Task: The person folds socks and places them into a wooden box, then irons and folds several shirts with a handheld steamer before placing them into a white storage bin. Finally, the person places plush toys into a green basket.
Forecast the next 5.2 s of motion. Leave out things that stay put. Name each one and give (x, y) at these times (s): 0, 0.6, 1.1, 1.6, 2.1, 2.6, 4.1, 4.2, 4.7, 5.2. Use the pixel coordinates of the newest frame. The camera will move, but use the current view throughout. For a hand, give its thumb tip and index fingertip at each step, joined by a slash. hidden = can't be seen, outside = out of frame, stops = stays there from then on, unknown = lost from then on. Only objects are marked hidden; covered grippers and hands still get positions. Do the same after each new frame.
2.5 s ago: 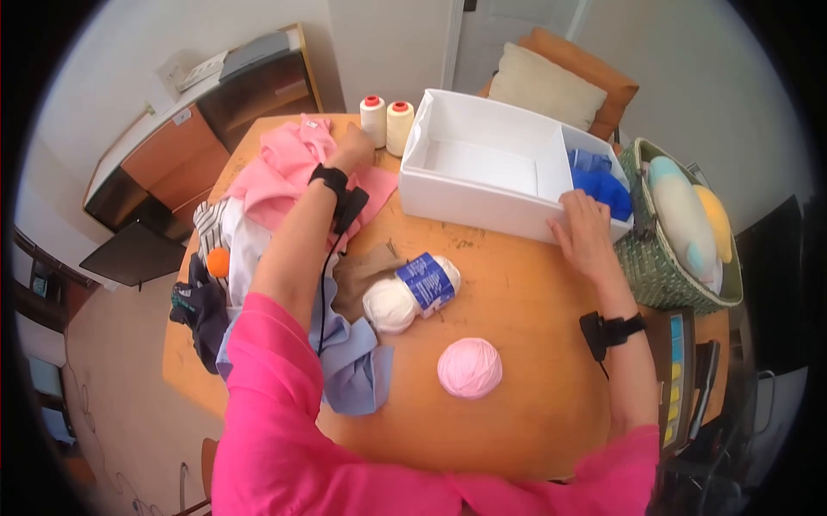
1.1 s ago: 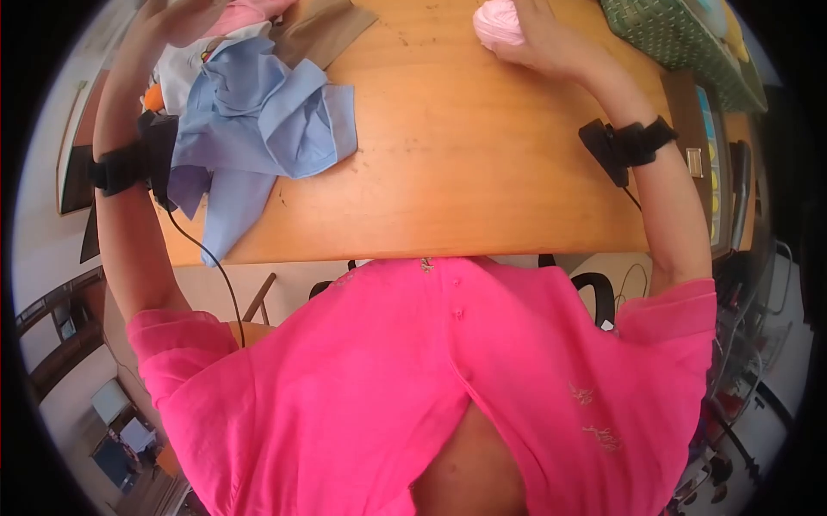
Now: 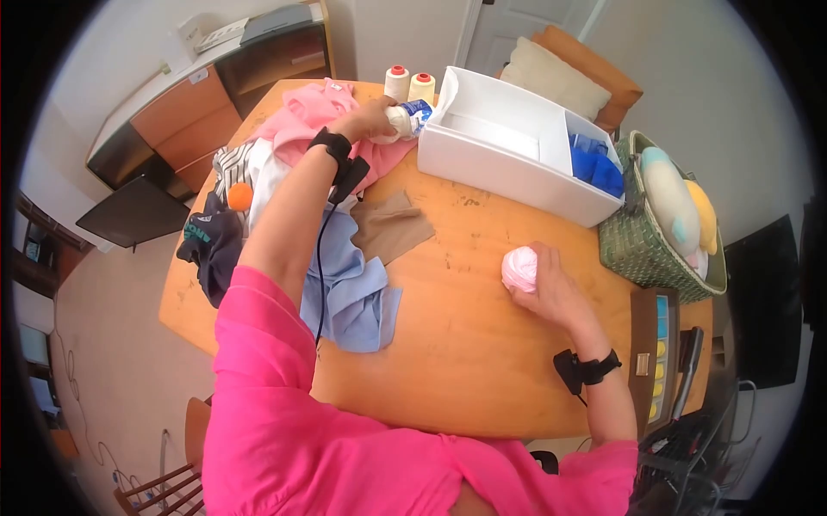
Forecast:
white yarn skein with blue label: (406, 120) (399, 131) (397, 135) (397, 135) (404, 130) (398, 134) stops
pink yarn ball: (522, 270) (521, 269) (522, 268) (521, 270) (521, 270) (506, 267) (378, 106) (377, 106) (373, 105) (380, 107)
crumpled pink garment: (308, 121) (308, 121) (302, 137) (291, 142) (350, 165) stops
left hand: (394, 135)/(395, 106) (379, 168)/(369, 107) (384, 159)/(373, 134) (337, 148)/(324, 134) (393, 143)/(389, 123) (433, 192)/(448, 149) (384, 105)/(363, 93) (385, 105)/(361, 93) (374, 109)/(355, 93) (378, 109)/(373, 98)
right hand: (517, 288)/(534, 246) (516, 290)/(534, 246) (515, 289)/(535, 247) (515, 290)/(535, 248) (514, 290)/(532, 248) (500, 288)/(524, 242) (541, 317)/(562, 266) stops

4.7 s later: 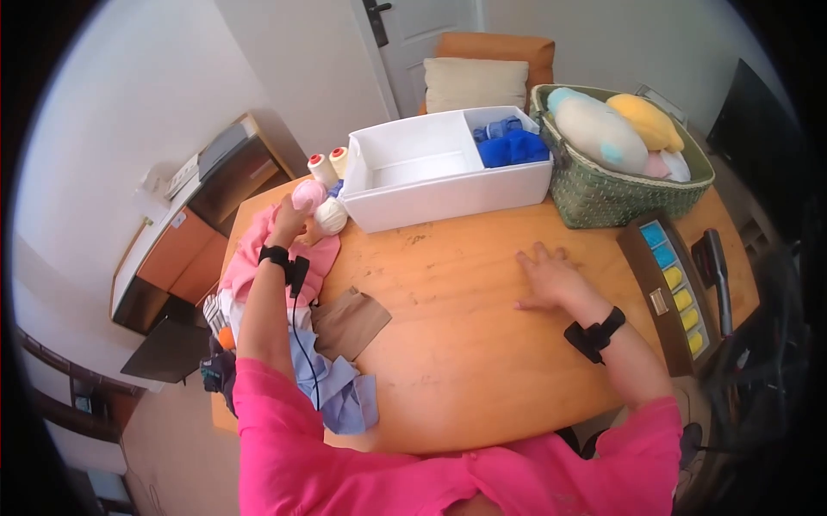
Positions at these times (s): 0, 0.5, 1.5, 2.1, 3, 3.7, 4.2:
yellow plush toy: (645, 121) (645, 121) (645, 121) (644, 118) (698, 133) (689, 136) (688, 137)
left hand: (310, 200)/(292, 193) (299, 206)/(296, 197) (601, 223)/(613, 195) (610, 190)/(617, 170) stops
right hand: (517, 308)/(522, 252) (519, 306)/(523, 252) (670, 148)/(676, 117) (642, 128)/(631, 100) (720, 122)/(731, 116) (710, 121)/(710, 102) (704, 133)/(727, 120)

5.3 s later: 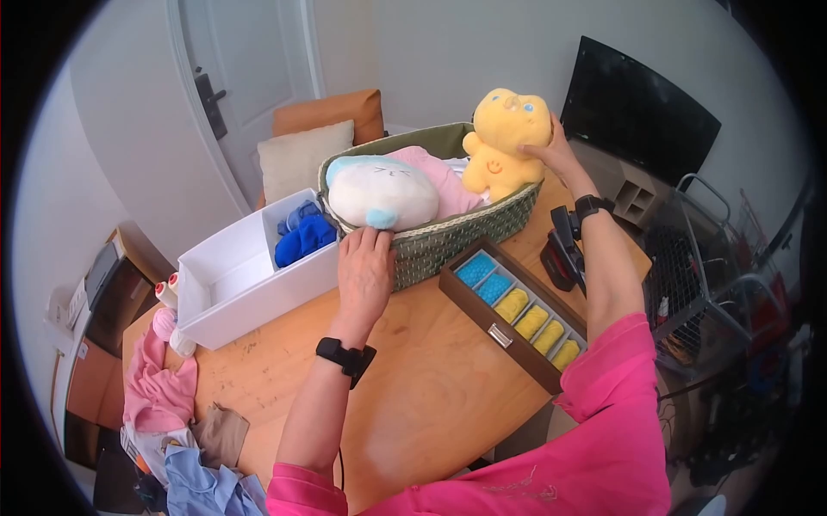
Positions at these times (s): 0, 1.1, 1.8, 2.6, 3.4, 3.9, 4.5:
yellow plush toy: (507, 143) (502, 147) (502, 145) (503, 158) (494, 162) stops
blue and white mushroom plush: (381, 192) (381, 192) (381, 192) (381, 192) (366, 189) (368, 187) (345, 182)
left hand: (391, 254)/(391, 234) (391, 254)/(390, 235) (390, 254)/(390, 235) (391, 253)/(390, 237) (381, 263)/(386, 238) (380, 269)/(385, 234) (324, 234)/(321, 203)
right hand: (519, 147)/(544, 111) (527, 173)/(528, 134) (524, 166)/(538, 126) (530, 180)/(525, 165) (380, 237)/(358, 191) (390, 222)/(383, 178) (372, 260)/(344, 239)

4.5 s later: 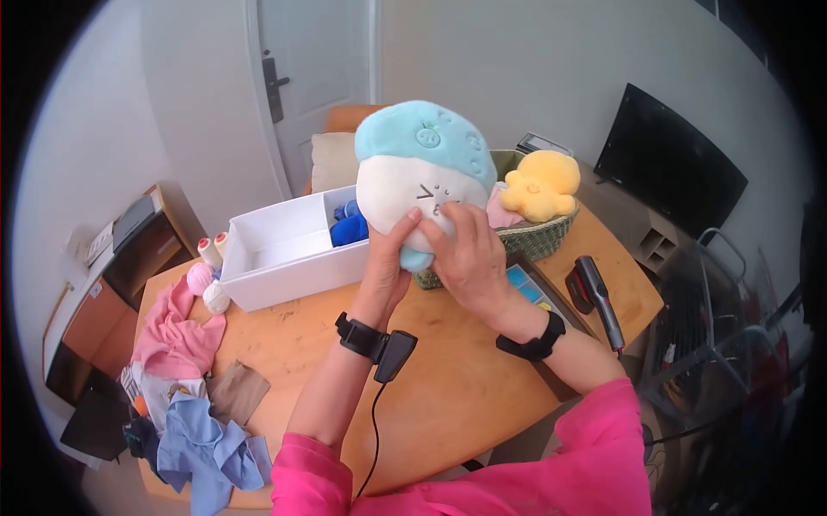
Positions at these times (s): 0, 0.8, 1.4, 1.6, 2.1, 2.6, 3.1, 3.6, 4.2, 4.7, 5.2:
blue and white mushroom plush: (424, 178) (453, 206) (501, 123) (505, 108) (499, 139) (495, 147) stops
left hand: (411, 212)/(403, 190) (406, 243)/(418, 226) (413, 296)/(423, 289) (410, 303)/(419, 298) (414, 306)/(424, 302) (416, 307)/(426, 303) stops
right hand: (443, 243)/(431, 218) (498, 223)/(501, 195) (535, 142)/(547, 125) (530, 123)/(545, 110) (526, 146)/(534, 133) (526, 154)/(532, 144) (507, 149)/(501, 116) (530, 145)/(531, 116) (505, 398)/(503, 376) (569, 188)/(586, 182) (552, 172)/(556, 175)

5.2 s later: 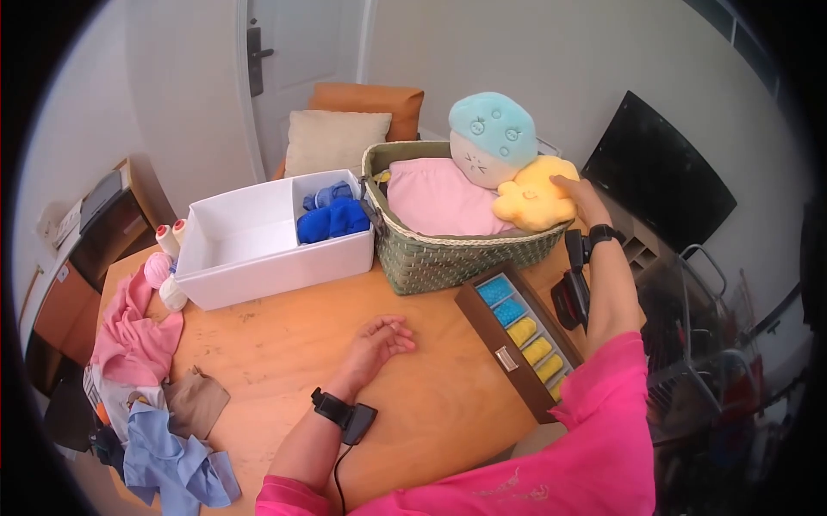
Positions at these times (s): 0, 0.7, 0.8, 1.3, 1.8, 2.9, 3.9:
yellow plush toy: (536, 193) (539, 193) (537, 193) (557, 179) (558, 188) (568, 190) outside
left hand: (393, 324)/(403, 319) (467, 237)/(473, 203) (496, 185)/(502, 150) (489, 168)/(504, 145) (495, 178)/(505, 160) (497, 257)/(511, 228) outside
right hand: (552, 176)/(553, 180) (556, 182)/(565, 186) (555, 181)/(565, 185) (565, 171)/(595, 162) (564, 190)/(592, 180) (570, 196)/(579, 195) (296, 452)/(275, 408)

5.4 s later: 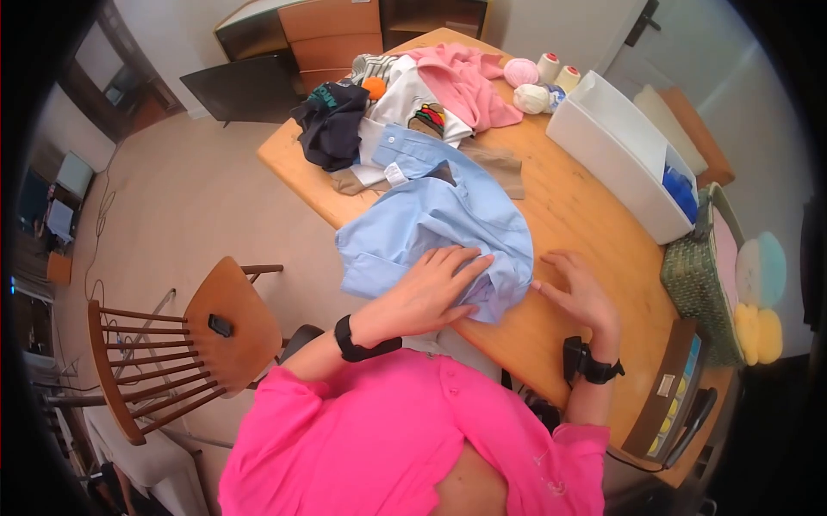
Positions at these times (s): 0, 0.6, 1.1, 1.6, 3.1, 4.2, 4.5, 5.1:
light blue collared shirt: (439, 230) (512, 252) (698, 330) (595, 254) (605, 274) (679, 266) (667, 252) (583, 292)
left hand: (469, 304)/(491, 256) (494, 318)/(530, 300) (618, 356)/(642, 337) (499, 251)/(500, 238) (596, 261)/(598, 276) (712, 60)/(685, 83) outside/(684, 15) (513, 273)/(494, 252)
right hand: (536, 287)/(547, 258) (619, 251)/(610, 242) (779, 285)/(775, 272) (629, 271)/(629, 254) (631, 365)/(630, 360) unknown

